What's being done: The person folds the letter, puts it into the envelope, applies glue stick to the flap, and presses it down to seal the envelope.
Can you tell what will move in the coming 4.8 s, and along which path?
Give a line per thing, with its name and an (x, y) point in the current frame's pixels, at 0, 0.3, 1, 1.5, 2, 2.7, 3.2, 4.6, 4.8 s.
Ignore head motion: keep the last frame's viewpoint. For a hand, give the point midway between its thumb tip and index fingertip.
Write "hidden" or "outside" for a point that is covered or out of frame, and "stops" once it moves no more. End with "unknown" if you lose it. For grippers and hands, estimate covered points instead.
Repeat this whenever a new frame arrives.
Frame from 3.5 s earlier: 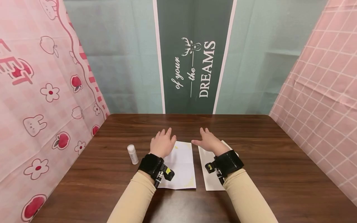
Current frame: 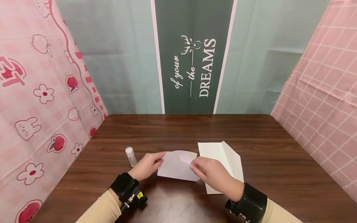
left hand: (169, 158) (172, 163) (174, 154) (169, 151) (163, 167) (169, 173) (175, 171) (182, 166) (182, 165)
right hand: (195, 170) (196, 165) (196, 167) (201, 160) (200, 167) (193, 176) (187, 168) (182, 165) (183, 165)

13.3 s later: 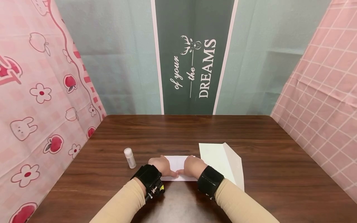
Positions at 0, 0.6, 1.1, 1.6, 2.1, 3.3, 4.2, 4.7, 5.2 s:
white letter paper: (178, 167) (178, 168) (178, 168) (178, 167) (178, 167) (181, 157) (182, 163) stops
left hand: (173, 169) (173, 169) (173, 169) (171, 167) (173, 161) (173, 150) (177, 151) (177, 155) (175, 157)
right hand: (187, 170) (188, 171) (189, 172) (188, 172) (190, 168) (196, 150) (186, 157) (185, 159) (189, 163)

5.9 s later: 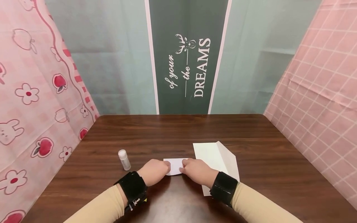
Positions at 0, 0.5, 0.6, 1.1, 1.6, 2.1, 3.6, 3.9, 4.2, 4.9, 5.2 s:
left hand: (167, 173) (168, 169) (170, 168) (173, 163) stops
right hand: (187, 173) (185, 171) (185, 170) (180, 165) stops

